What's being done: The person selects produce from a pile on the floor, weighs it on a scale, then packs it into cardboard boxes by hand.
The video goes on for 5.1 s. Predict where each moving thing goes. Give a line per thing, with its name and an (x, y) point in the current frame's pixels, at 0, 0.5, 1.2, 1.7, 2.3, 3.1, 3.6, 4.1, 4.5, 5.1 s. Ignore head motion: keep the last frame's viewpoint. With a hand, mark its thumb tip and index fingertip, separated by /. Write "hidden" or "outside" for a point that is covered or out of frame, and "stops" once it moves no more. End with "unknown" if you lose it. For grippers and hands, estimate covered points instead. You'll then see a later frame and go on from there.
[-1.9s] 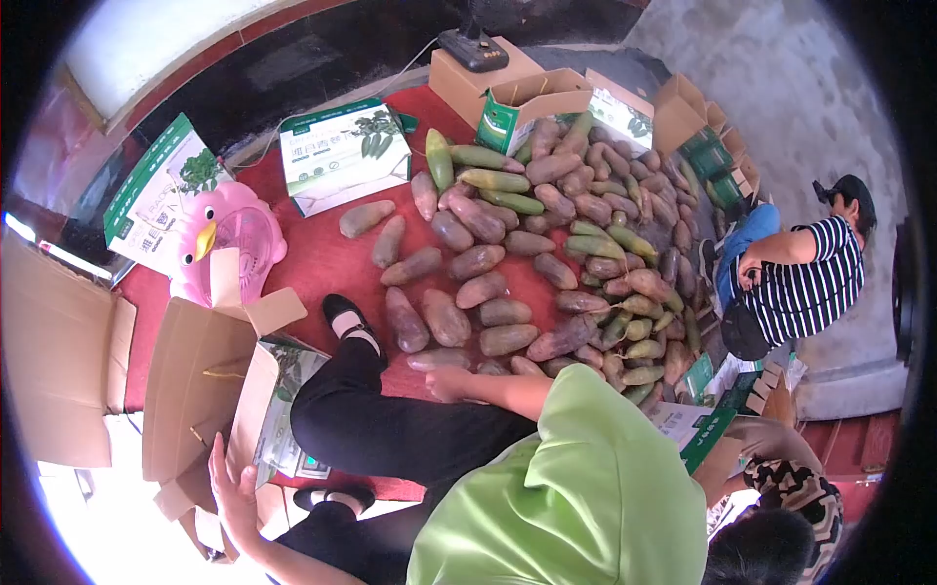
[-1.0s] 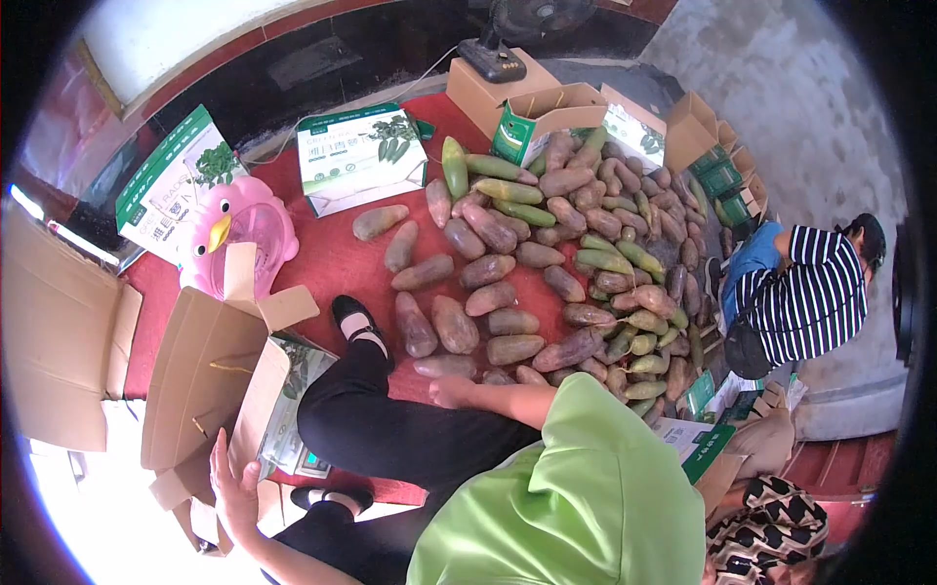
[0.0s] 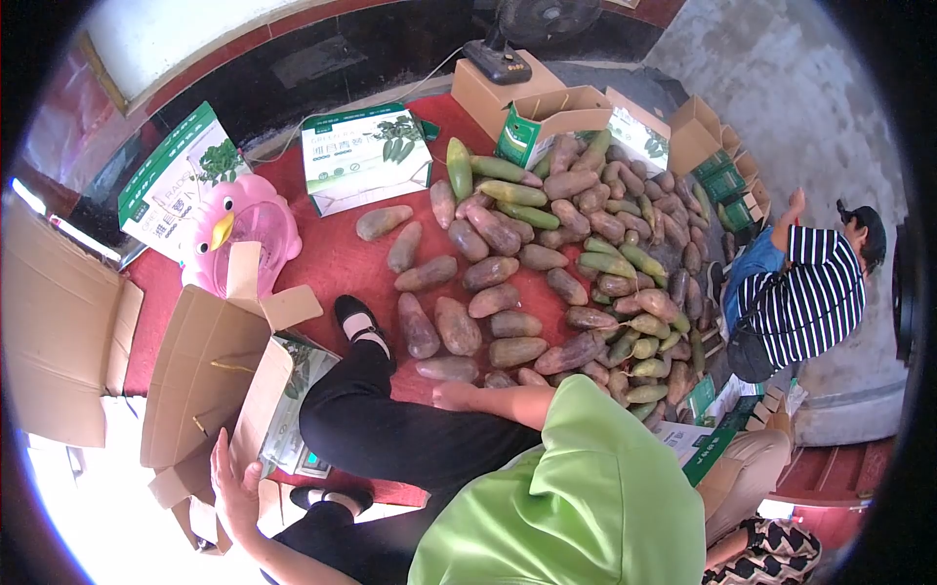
open cardboard radish box: (234, 401) (234, 401) (236, 398) (239, 395) (240, 388) (242, 373) (248, 387) (220, 412) (215, 435) (213, 423)
green radish: (512, 192) (512, 192) (512, 192) (512, 192) (512, 192) (508, 190) (512, 194) (405, 186) (151, 399) hidden
left hand: (260, 465)/(221, 431) (265, 475)/(226, 434) (259, 471)/(231, 433) (257, 468)/(231, 432) (255, 476)/(232, 430) (264, 446)/(234, 422) (265, 479)/(233, 426) stops
right hand: (440, 409)/(445, 407) (439, 406)/(444, 407) (438, 409)/(443, 407) (428, 401)/(432, 401) (441, 230)/(443, 225) (464, 182)/(466, 186) (502, 203)/(508, 197) (432, 139)/(428, 131) (157, 333)/(148, 331) (225, 413)/(223, 416)

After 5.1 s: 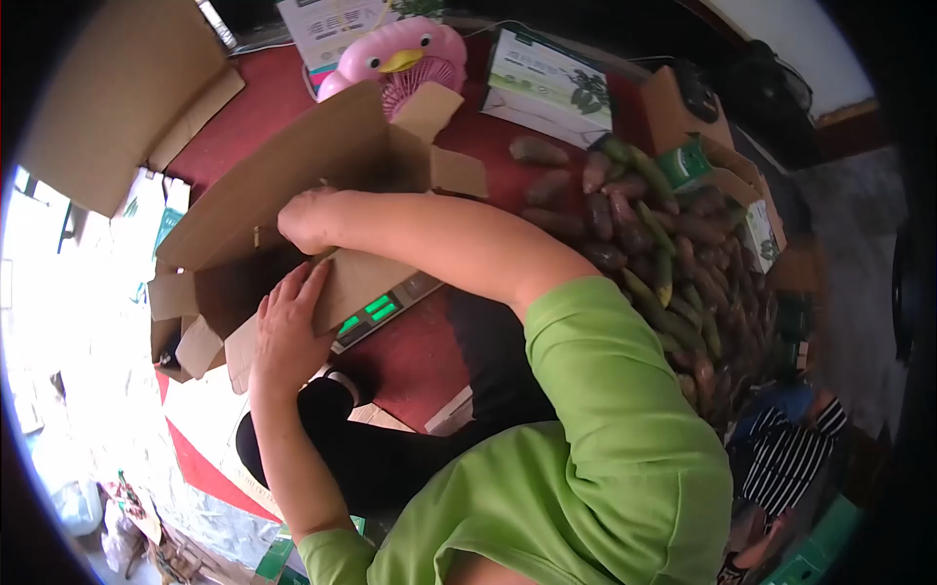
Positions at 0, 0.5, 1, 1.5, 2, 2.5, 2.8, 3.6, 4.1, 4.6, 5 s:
open cardboard radish box: (300, 241) (350, 233) (360, 235) (352, 235) (324, 251) (292, 256) (288, 262) (331, 233) (358, 230) stops
green radish: hidden (632, 307) (632, 307) (623, 305) (621, 286) (530, 123) (280, 205) hidden hidden hidden hidden
left hand: (327, 329)/(321, 259) (338, 326)/(334, 258) (335, 323)/(337, 260) (338, 323)/(333, 261) (337, 329)/(330, 262) (328, 319)/(335, 270) (333, 327)/(334, 272) (315, 305)/(326, 263) stops
right hand: (306, 237)/(299, 240) (526, 209)/(522, 198) (528, 315)/(526, 314) (609, 320)/(623, 314) (648, 276)/(655, 266) (653, 75)/(634, 33) (343, 114)/(323, 99) (481, 172)/(477, 157) (550, 328)/(548, 321) (621, 337)/(624, 333) (639, 355)/(640, 353)

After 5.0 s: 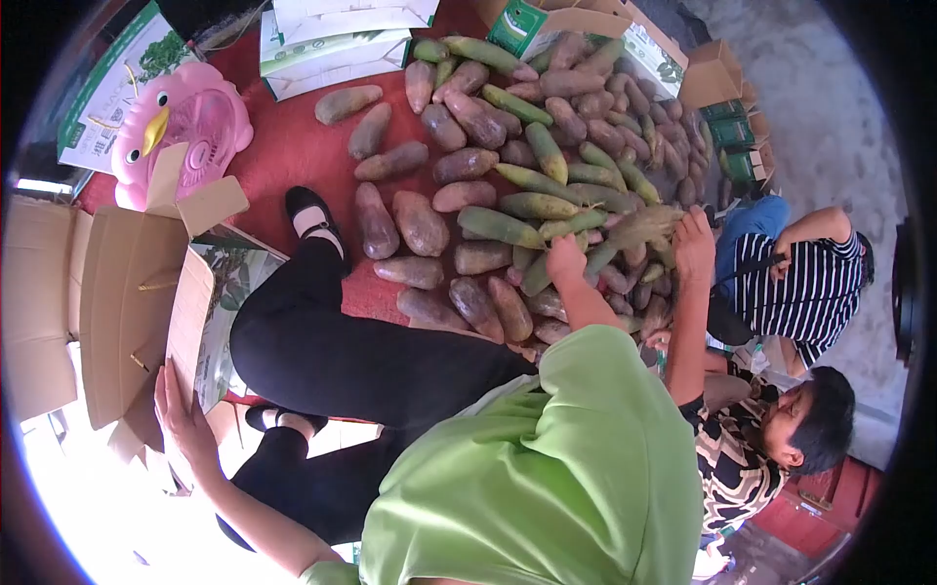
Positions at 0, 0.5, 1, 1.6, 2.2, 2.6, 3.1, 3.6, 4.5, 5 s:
open cardboard radish box: (173, 322) (169, 315) (154, 336) (144, 389) (144, 396) (150, 371) (168, 333) (172, 329) (166, 320) (163, 330)
green radish: (499, 227) (495, 229) (478, 247) (271, 261) (112, 386) hidden hidden hidden hidden hidden
left hand: (183, 401)/(166, 361) (184, 407)/(163, 363) (189, 417)/(165, 375) (190, 421)/(172, 386) (189, 422)/(172, 387) (185, 417)/(173, 384) (196, 409)/(173, 379) (194, 404)/(170, 373) (195, 407)/(166, 375) (198, 413)/(170, 380)
right hand: (555, 249)/(556, 246) (554, 247)/(556, 248) (549, 248)/(552, 245) (449, 125)/(456, 124) (74, 381)/(72, 365) (159, 276)/(152, 259) (444, 286)/(442, 284) (551, 217)/(559, 208) (546, 208)/(547, 212) (545, 158)/(540, 156)

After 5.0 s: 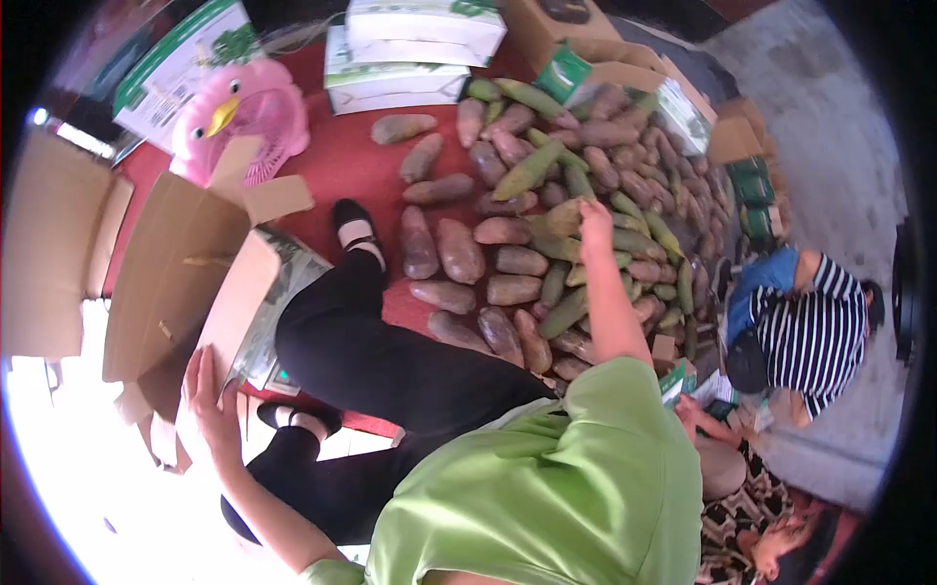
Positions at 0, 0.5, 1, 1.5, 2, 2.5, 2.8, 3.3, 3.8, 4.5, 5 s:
open cardboard radish box: (209, 300) (174, 333) (172, 336) (178, 328) (191, 317) (212, 299) (211, 298) (216, 286) (209, 283) (179, 328) (180, 338)
green radish: (559, 219) (428, 110) (202, 233) (202, 230) hidden hidden hidden hidden hidden hidden hidden
green radish: hidden hidden hidden hidden hidden (518, 209) (518, 209) (519, 208) (520, 206) (524, 172) (119, 283)
right hand: (581, 202)/(577, 200) (510, 69)/(479, 53) (137, 179)/(133, 190) (152, 196)/(152, 203) (192, 176)/(196, 175) (457, 301)/(459, 297) (484, 270)/(484, 267) (487, 196)/(493, 187) (488, 214)/(485, 211) (552, 145)/(545, 144) (141, 183)/(143, 184)

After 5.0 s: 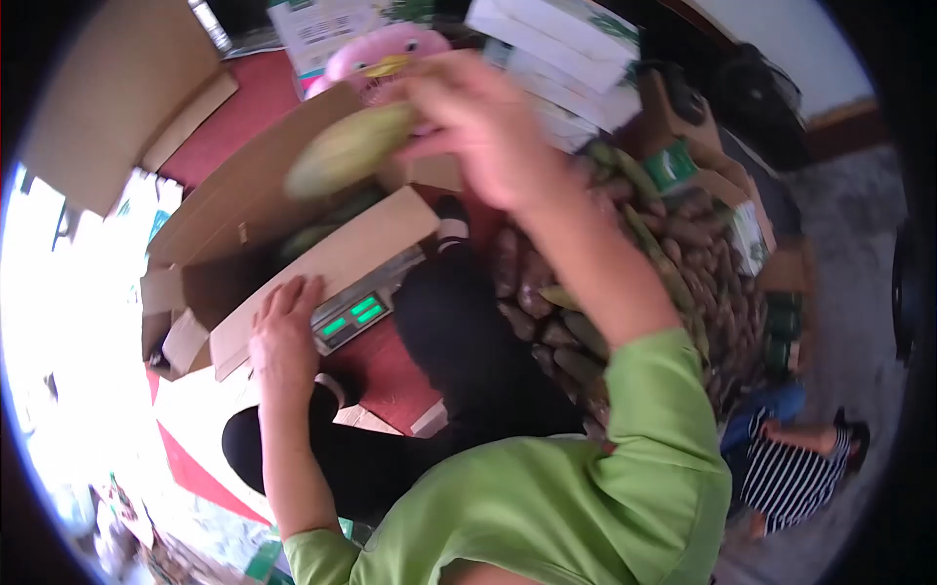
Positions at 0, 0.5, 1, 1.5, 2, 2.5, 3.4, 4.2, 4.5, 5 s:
open cardboard radish box: (286, 249) (326, 227) (341, 226) (346, 221) (343, 219) (339, 219) (288, 245) (299, 252) (317, 229) (333, 222)
green radish: (583, 298) (583, 298) (583, 298) (583, 298) (598, 302) (596, 298) (557, 190) (340, 221) hidden hidden
left hand: (303, 313)/(313, 281) (304, 307)/(315, 276) (324, 306)/(309, 273) (325, 300)/(303, 270) (323, 303)/(300, 273) (319, 312)/(301, 277) (293, 314)/(299, 281) (286, 308)/(299, 279) (296, 308)/(304, 280) (294, 296)/(285, 271)
right hand: (420, 76)/(399, 77) (540, 251)/(537, 246) (552, 328)/(550, 323) (563, 300)/(561, 286) (563, 295)/(560, 287) (566, 302)/(561, 289) (568, 202)/(593, 169) (411, 179)/(409, 163) (504, 299)/(500, 294) (535, 303)/(534, 298)

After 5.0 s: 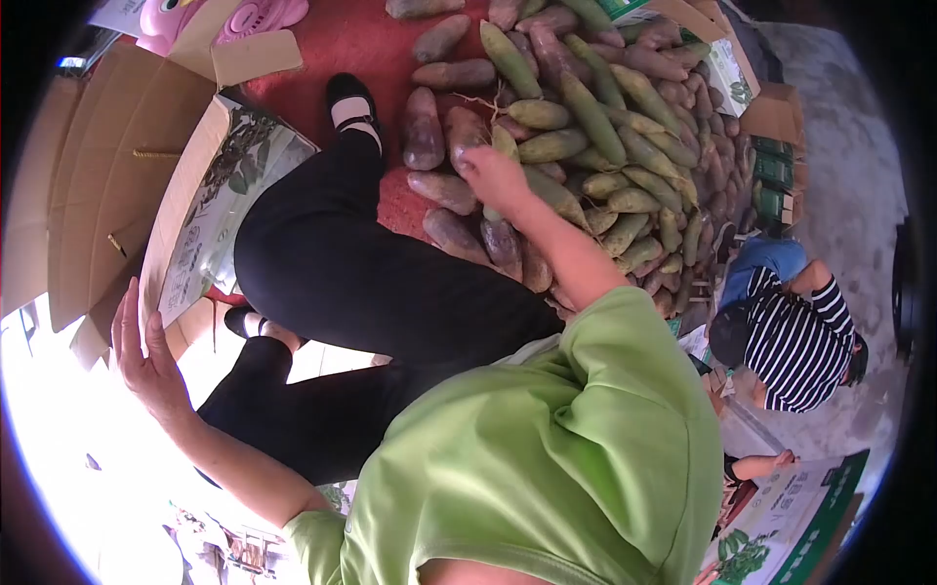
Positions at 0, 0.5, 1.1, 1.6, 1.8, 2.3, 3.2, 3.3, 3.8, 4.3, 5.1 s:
open cardboard radish box: (154, 197) (146, 229) (153, 253) (149, 245) (146, 245) (155, 244) (147, 222) (146, 224) (142, 237) (150, 246) (153, 252)
green radish: (537, 113) (537, 113) (528, 114) (517, 124) (453, 10) (150, 227) stops
left hand: (147, 307)/(133, 282) (146, 305)/(132, 286) (154, 312)/(135, 294) (175, 323)/(155, 306) (172, 324)/(154, 306) (166, 324)/(152, 306) (135, 322)/(125, 306) (132, 326)/(123, 310) (130, 332)/(120, 316) (113, 344)/(104, 331) (82, 407)/(84, 388)
right hand: (464, 171)/(463, 164) (489, 129)/(504, 118) (507, 134)/(513, 131) (545, 105)/(540, 102) outside (146, 78)/(140, 64) (463, 220)/(460, 216) (463, 221)/(461, 217) (465, 222)/(463, 217) (474, 195)/(471, 195) (441, 151)/(437, 144)

